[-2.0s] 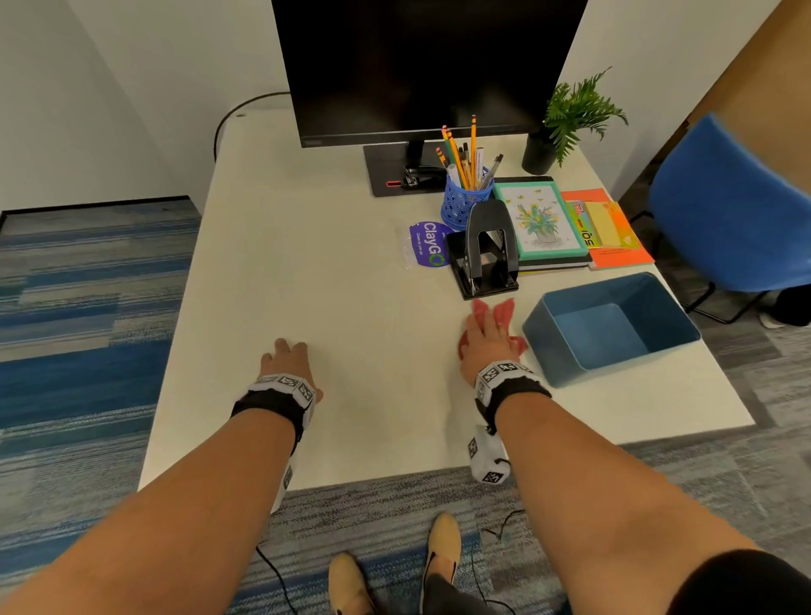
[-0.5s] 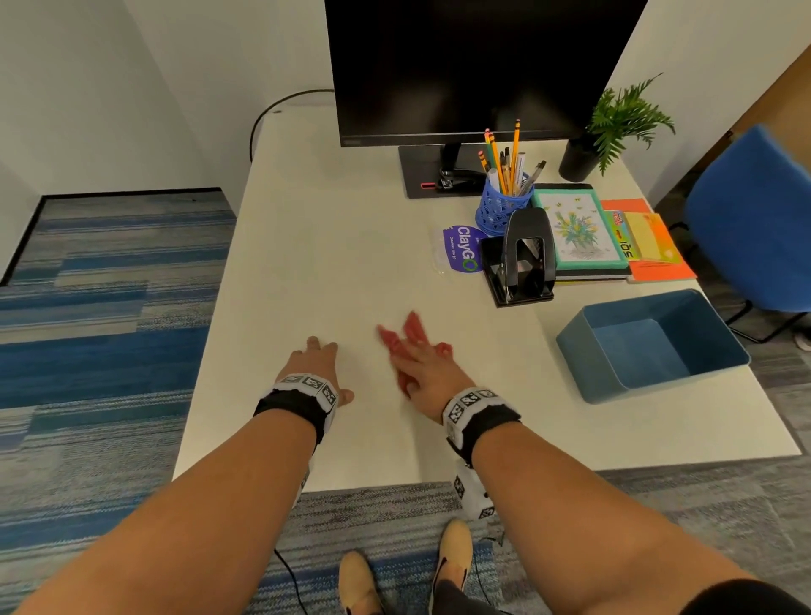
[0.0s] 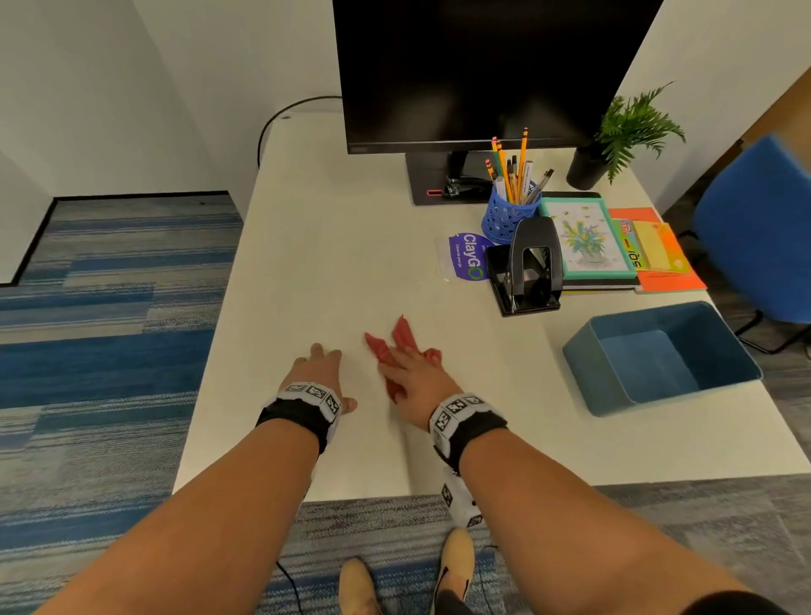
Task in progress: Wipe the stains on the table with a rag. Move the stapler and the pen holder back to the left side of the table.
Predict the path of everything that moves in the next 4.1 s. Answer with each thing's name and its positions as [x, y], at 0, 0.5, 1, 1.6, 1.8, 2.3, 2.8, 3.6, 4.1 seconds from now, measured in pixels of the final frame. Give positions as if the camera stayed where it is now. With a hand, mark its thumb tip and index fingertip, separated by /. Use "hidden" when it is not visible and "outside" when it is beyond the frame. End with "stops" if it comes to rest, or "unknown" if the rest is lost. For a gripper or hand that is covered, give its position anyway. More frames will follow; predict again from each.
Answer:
red rag: [400, 353] [401, 356] [424, 357] [430, 371] [441, 373] [436, 373] [445, 366] [444, 401] [444, 401]
left hand: [352, 402]/[334, 352] [353, 402]/[335, 351] [354, 399]/[334, 350] [437, 376]/[431, 348] [449, 381]/[445, 363] [443, 364]/[437, 357] [449, 346]/[451, 332] [496, 268]/[479, 260] [518, 268]/[499, 267]
right hand: [400, 391]/[376, 366] [414, 397]/[385, 378] [442, 397]/[408, 391] [471, 380]/[459, 353] [485, 372]/[484, 354] [490, 367]/[479, 352] [507, 340]/[498, 331] [543, 257]/[557, 225] [543, 256]/[547, 240]

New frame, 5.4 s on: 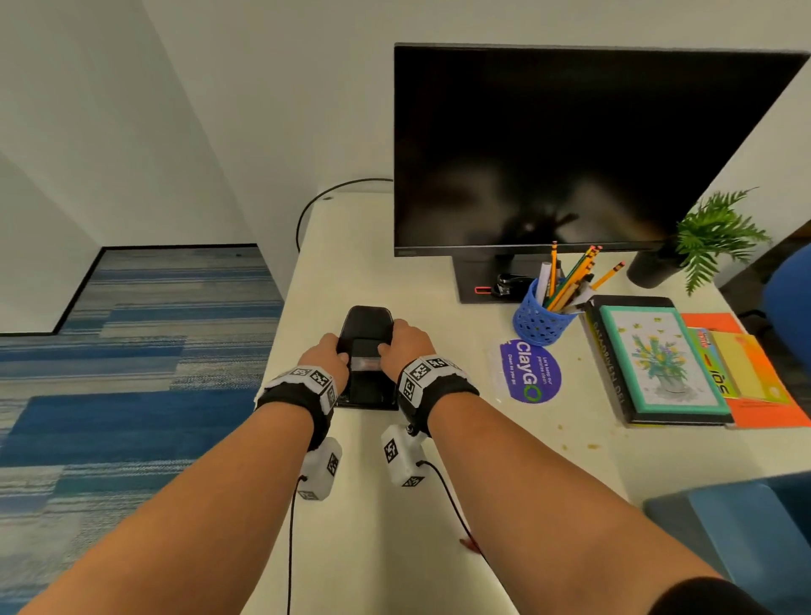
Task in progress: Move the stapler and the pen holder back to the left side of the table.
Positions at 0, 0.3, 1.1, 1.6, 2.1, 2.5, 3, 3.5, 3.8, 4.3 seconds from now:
black hole punch (stapler): [366, 356] [360, 348] [337, 320] stops
blue pen holder with pencils: [544, 314] [544, 314] [544, 314] [544, 314] [544, 314] [544, 314] [531, 317] [494, 315] [433, 318] [394, 318]
left hand: [341, 353]/[335, 351] [343, 375]/[333, 353] [319, 342]/[308, 328] [333, 354]/[308, 317] [414, 356]/[391, 318] [499, 353]/[475, 318] [550, 348]/[534, 304] [497, 351]/[490, 298] [429, 357]/[421, 300] [386, 360]/[376, 299]
right hand: [383, 347]/[393, 337] [372, 338]/[385, 338] [361, 328]/[365, 331] [397, 347]/[402, 333] [504, 359]/[501, 348] [581, 355]/[585, 353] [562, 329]/[577, 292] [524, 327]/[529, 293] [459, 332]/[462, 294] [411, 333]/[416, 296]

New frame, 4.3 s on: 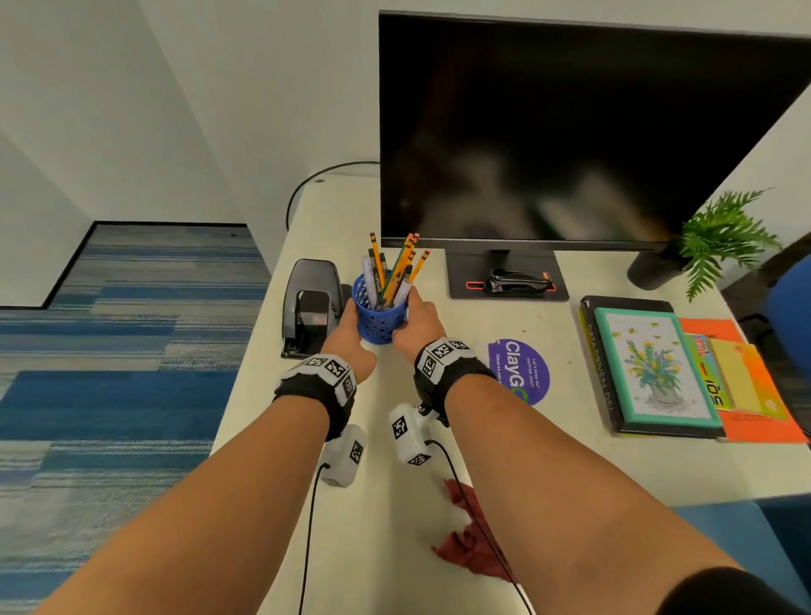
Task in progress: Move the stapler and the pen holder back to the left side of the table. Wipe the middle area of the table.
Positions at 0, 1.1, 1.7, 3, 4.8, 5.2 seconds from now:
red rag: [475, 535] [475, 535] [452, 504] [506, 351] [534, 392] [544, 406]
left hand: [366, 357]/[359, 292] [402, 395]/[397, 350] [444, 454]/[438, 412] [464, 424]/[443, 362] [463, 447]/[447, 391] [460, 478]/[448, 415]
right hand: [393, 330]/[400, 290] [457, 412]/[458, 408] [511, 569]/[491, 515] [535, 369]/[536, 342] [535, 413]/[531, 393] [548, 424]/[568, 420]

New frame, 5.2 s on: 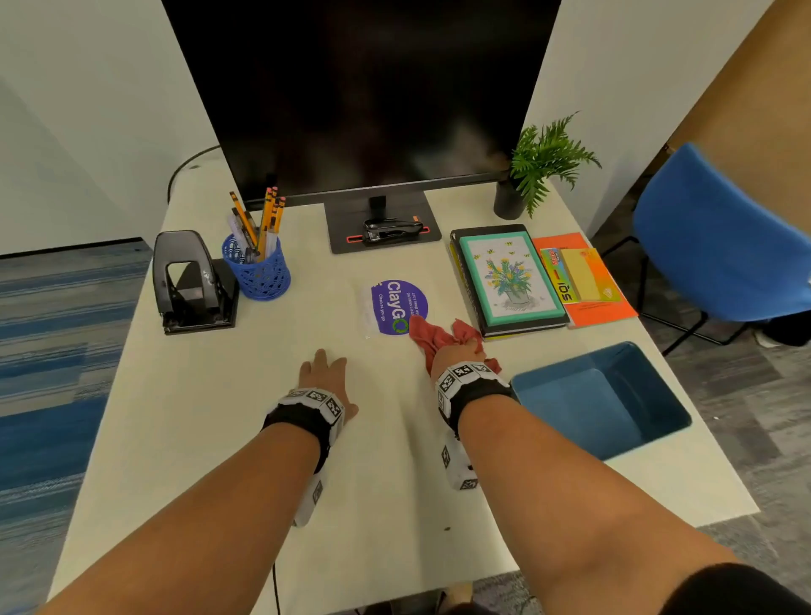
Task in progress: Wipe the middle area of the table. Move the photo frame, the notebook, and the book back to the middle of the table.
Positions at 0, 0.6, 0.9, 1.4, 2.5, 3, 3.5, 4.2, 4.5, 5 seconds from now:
red rag: [447, 341] [427, 352] [414, 371] [436, 379] [373, 429] [385, 426] [391, 428] [399, 455] stops
left hand: [355, 405]/[339, 356] [353, 435]/[325, 388] [349, 445]/[321, 396] [339, 461]/[318, 403] [341, 443]/[330, 407] [380, 448]/[380, 433] [380, 441]/[377, 430] [432, 328]/[423, 304] [470, 303]/[456, 287] [483, 305]/[462, 295]
right hand: [432, 346]/[454, 341] [425, 377]/[433, 356] [420, 398]/[412, 376] [436, 420]/[439, 383] [392, 445]/[373, 421] [418, 441]/[410, 416] [421, 435]/[408, 413] [497, 304]/[498, 304] [532, 286]/[532, 284] [541, 293]/[539, 289]

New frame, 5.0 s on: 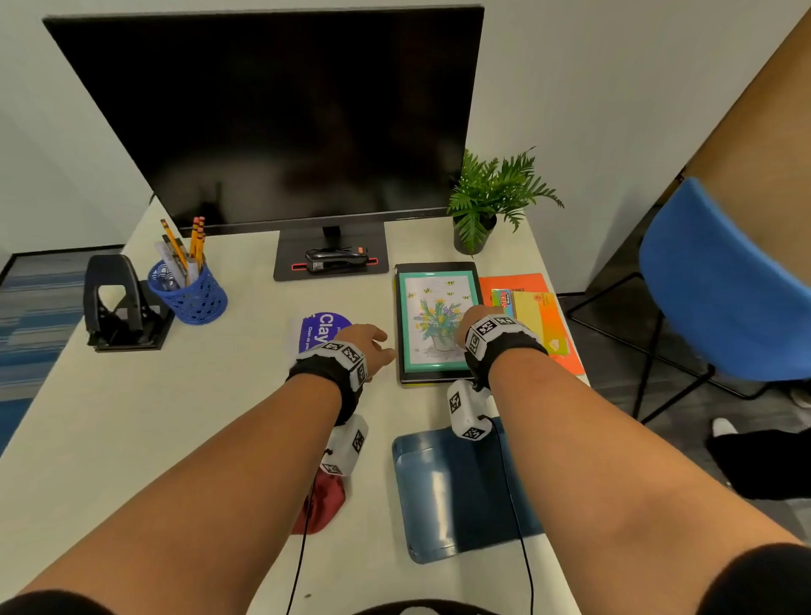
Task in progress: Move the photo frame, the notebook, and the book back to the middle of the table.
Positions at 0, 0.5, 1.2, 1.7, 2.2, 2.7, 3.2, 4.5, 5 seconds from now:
teal photo frame with flower picture: [440, 320] [408, 316] [287, 306] [260, 294] [273, 284] [269, 276] [267, 275] [256, 274] [256, 274]
black notebook: [436, 268] [436, 268] [436, 268] [436, 268] [436, 268] [436, 268] [436, 268] [436, 268] [429, 311]
left hand: [394, 352]/[382, 337] [369, 348]/[365, 345] [258, 349]/[249, 342] [229, 337]/[220, 323] [237, 319]/[231, 301] [235, 315]/[229, 291] [237, 320]/[227, 288] [369, 346]/[374, 336] [391, 344]/[384, 330]
right hand: [463, 343]/[467, 336] [436, 322]/[443, 322] [308, 324]/[311, 310] [282, 316]/[288, 300] [299, 306]/[300, 292] [292, 301]/[291, 283] [289, 298]/[295, 279] [461, 335]/[461, 334] [456, 326]/[468, 324]

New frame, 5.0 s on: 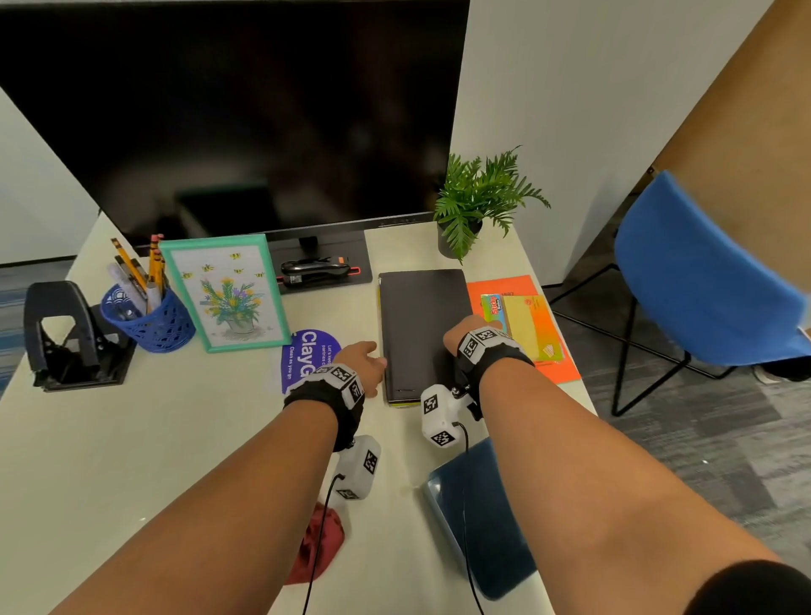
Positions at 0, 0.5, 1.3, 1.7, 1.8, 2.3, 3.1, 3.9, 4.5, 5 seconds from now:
black notebook: [426, 332] [387, 339] [321, 341] [328, 345] [330, 345] [332, 346] [332, 347] [359, 421] [382, 219] [369, 267]
yellow steno pad: hidden [450, 308] [450, 308] [416, 336] [418, 336] [419, 338] [407, 317] [359, 342] [372, 314] [373, 331]
left hand: [382, 362]/[372, 346] [370, 348]/[351, 358] [289, 343]/[271, 338] [297, 348]/[282, 343] [299, 348]/[283, 342] [299, 351]/[284, 346] [299, 355]/[283, 351] [330, 336]/[314, 357] [336, 330]/[318, 300] [333, 354]/[317, 324]
right hand: [450, 340]/[461, 335] [424, 346]/[427, 347] [433, 380]/[444, 353] [432, 379]/[445, 353] [433, 376]/[443, 356] [434, 382]/[443, 365] [432, 332]/[437, 322] [398, 335]/[408, 325] [404, 319]/[430, 280] [416, 341]/[420, 313]

